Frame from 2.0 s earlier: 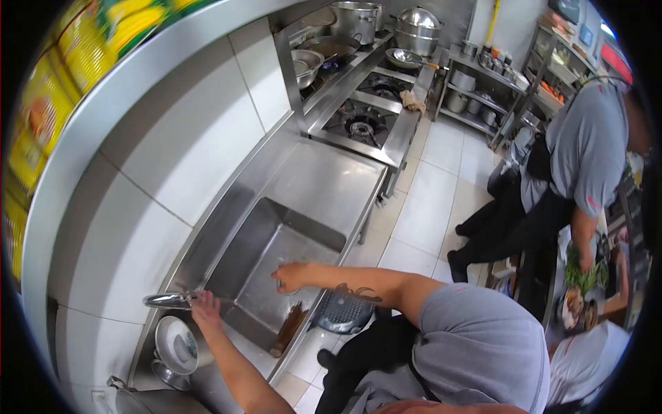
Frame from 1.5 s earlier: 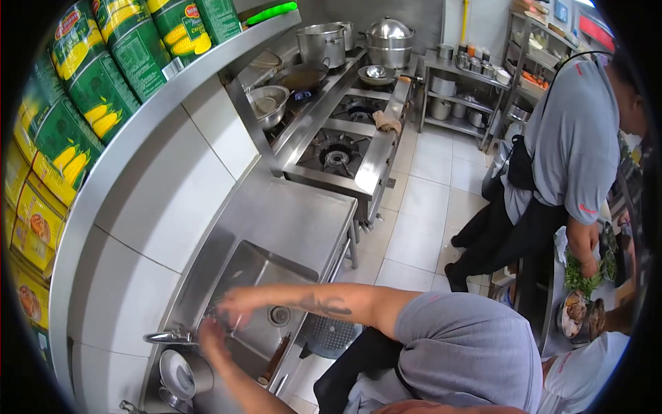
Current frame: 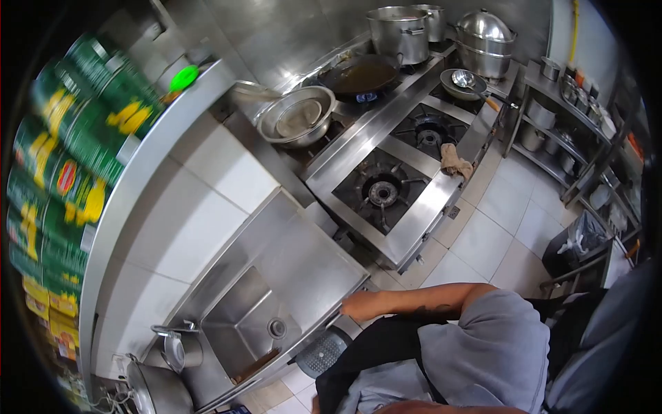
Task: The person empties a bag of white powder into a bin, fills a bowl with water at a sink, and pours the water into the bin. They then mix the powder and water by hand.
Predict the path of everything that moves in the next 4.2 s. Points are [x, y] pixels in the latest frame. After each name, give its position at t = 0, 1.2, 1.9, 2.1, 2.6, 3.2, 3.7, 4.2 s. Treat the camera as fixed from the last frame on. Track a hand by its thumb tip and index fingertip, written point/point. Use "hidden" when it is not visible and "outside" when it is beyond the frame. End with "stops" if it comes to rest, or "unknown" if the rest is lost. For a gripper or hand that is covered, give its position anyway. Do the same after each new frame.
long-handled wire mesh strainer: [298, 117] [299, 97] [231, 277] [242, 333] [262, 346] [263, 351] [204, 403] outside
left hand: [315, 375]/[315, 375] [355, 385]/[356, 384] [358, 408]/[362, 407] outside outside outside outside outside
right hand: [347, 323]/[341, 311] [329, 126]/[328, 126] [320, 282]/[309, 275] [293, 316]/[281, 318] [286, 318]/[281, 318] [283, 325]/[281, 325] [202, 393]/[203, 387] outside

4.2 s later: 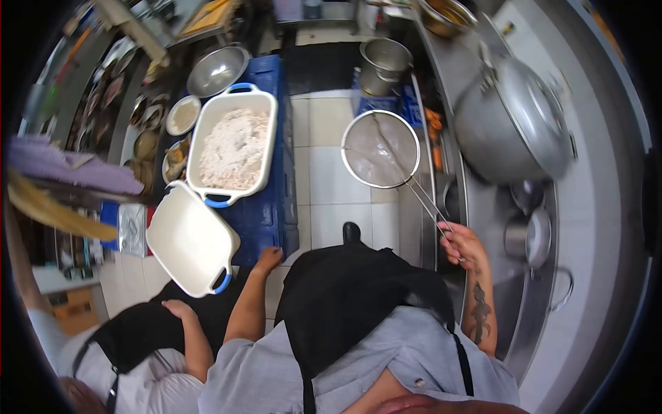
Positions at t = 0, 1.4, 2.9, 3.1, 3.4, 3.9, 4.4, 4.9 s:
long-handled wire mesh strainer: [381, 150] [218, 81] stops
left hand: [281, 252]/[282, 254] [229, 160]/[230, 177] [219, 141]/[225, 151] [244, 140]/[227, 154] [245, 159]/[246, 166] [244, 154]/[236, 176] [247, 141]/[222, 149] [238, 158]/[231, 163]
right hand: [448, 235]/[441, 227] [248, 129]/[232, 123] [239, 136]/[229, 135] [250, 130]/[240, 132] [253, 140]/[252, 140] [247, 127]/[253, 127] [253, 136]/[233, 137] [244, 135]/[239, 132]

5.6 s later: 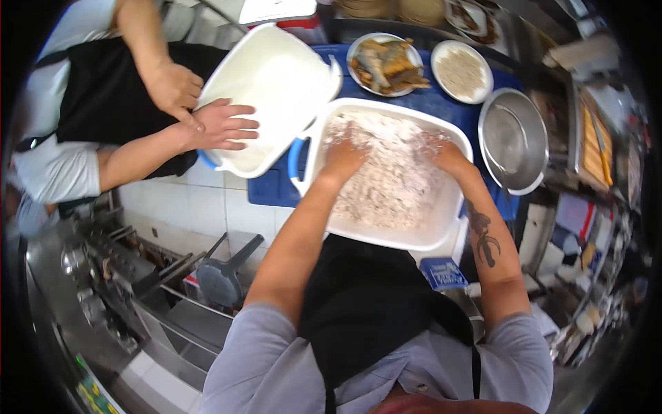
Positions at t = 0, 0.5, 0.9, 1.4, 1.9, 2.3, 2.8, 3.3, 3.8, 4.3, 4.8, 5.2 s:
crumbly white flour mixture: [384, 169] [383, 171] [387, 171] [383, 175] [384, 176] [385, 178] [381, 172] [384, 177] [387, 179] [382, 173] [389, 182] [384, 174]
left hand: [366, 151]/[363, 129] [377, 172]/[381, 142] [367, 179]/[384, 154] [355, 181]/[371, 159] [351, 183]/[367, 162] [353, 177]/[361, 152] [377, 177]/[369, 144] [364, 165]/[380, 141] [366, 178]/[374, 158] [370, 198]/[372, 160] [365, 179]/[378, 151] [379, 190]/[367, 153]
right hand: [419, 152]/[424, 134] [411, 192]/[405, 169] [392, 209]/[371, 184] [390, 210]/[379, 193] [391, 223]/[374, 201] [394, 201]/[391, 184] [399, 189]/[407, 163] [415, 175]/[413, 178] [386, 194]/[387, 191] [409, 185]/[413, 169] [397, 223]/[374, 195] [422, 168]/[425, 150]

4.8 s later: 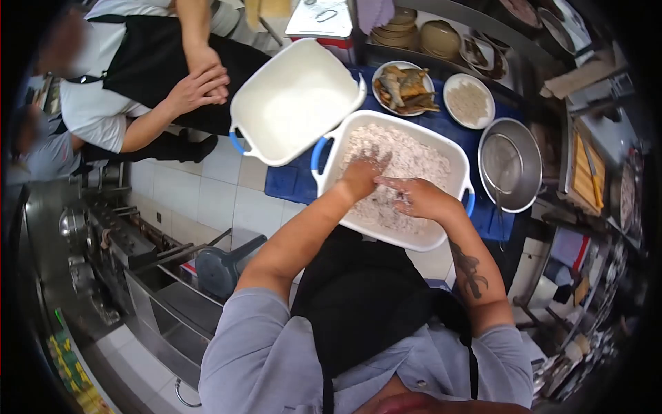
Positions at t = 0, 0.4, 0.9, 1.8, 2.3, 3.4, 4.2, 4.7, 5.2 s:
left hand: [376, 175]/[390, 153] [387, 190]/[380, 157] [393, 131]/[376, 127] [378, 170]/[378, 165] [408, 169]/[396, 138] [391, 173]/[388, 156] [390, 164]/[393, 137] [391, 135]/[368, 130] [387, 186]/[390, 155]
right hand: [401, 206]/[384, 181] [425, 178]/[430, 164] [424, 146]/[428, 150] [417, 183]/[417, 179] [428, 175]/[430, 155] [415, 192]/[420, 184] [416, 175]/[410, 153] [432, 151]/[431, 152] [403, 202]/[407, 178]

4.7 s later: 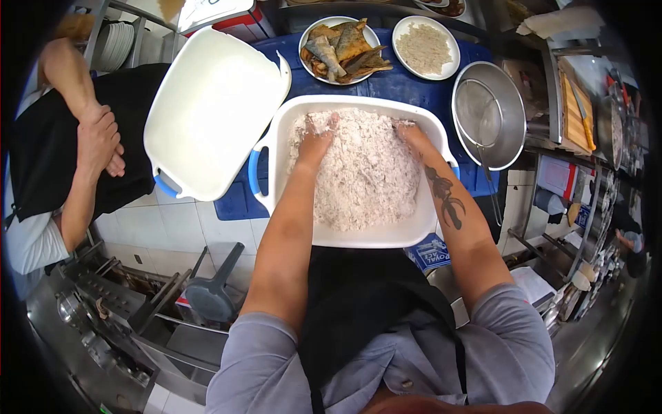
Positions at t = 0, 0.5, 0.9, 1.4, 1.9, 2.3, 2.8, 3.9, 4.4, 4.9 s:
left hand: [338, 120]/[307, 117] [349, 185]/[343, 147] [340, 155]/[334, 137] [344, 169]/[333, 143] [337, 190]/[332, 160] [335, 177]/[330, 154] [341, 173]/[342, 140] [348, 165]/[331, 138] [343, 127]/[318, 118] [349, 160]/[338, 135]
right hand: [395, 123]/[392, 122] [374, 200]/[371, 168] [366, 167]/[371, 153] [397, 175]/[388, 142] [375, 194]/[364, 162] [376, 197]/[367, 157] [379, 182]/[376, 155] [396, 150]/[395, 131] [354, 141]/[364, 125] [360, 165]/[361, 146]

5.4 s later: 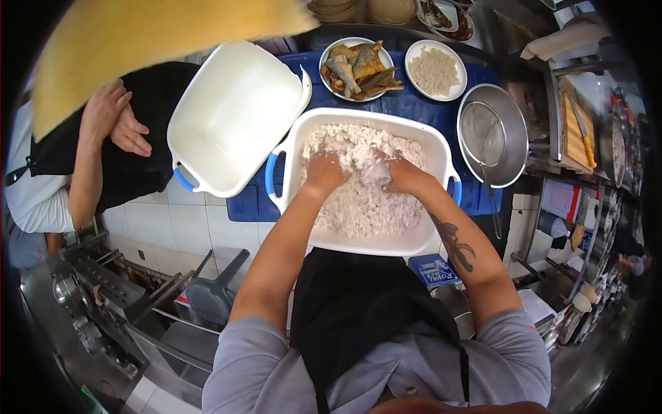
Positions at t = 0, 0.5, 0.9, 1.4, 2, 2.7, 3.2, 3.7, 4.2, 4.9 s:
left hand: [347, 174]/[339, 160] [340, 155]/[324, 134] [347, 127]/[341, 130] [358, 195]/[362, 162] [346, 161]/[344, 156] [341, 182]/[333, 152] [339, 185]/[329, 164] [353, 202]/[334, 169] [353, 183]/[328, 150] [350, 166]/[334, 146]
right hand: [386, 179]/[382, 160] [386, 173]/[381, 153] [367, 131]/[367, 131] [371, 206]/[370, 174] [379, 175]/[379, 149] [375, 188]/[371, 172] [370, 165]/[370, 153] [365, 204]/[360, 168] [384, 176]/[380, 143] [367, 185]/[368, 155]

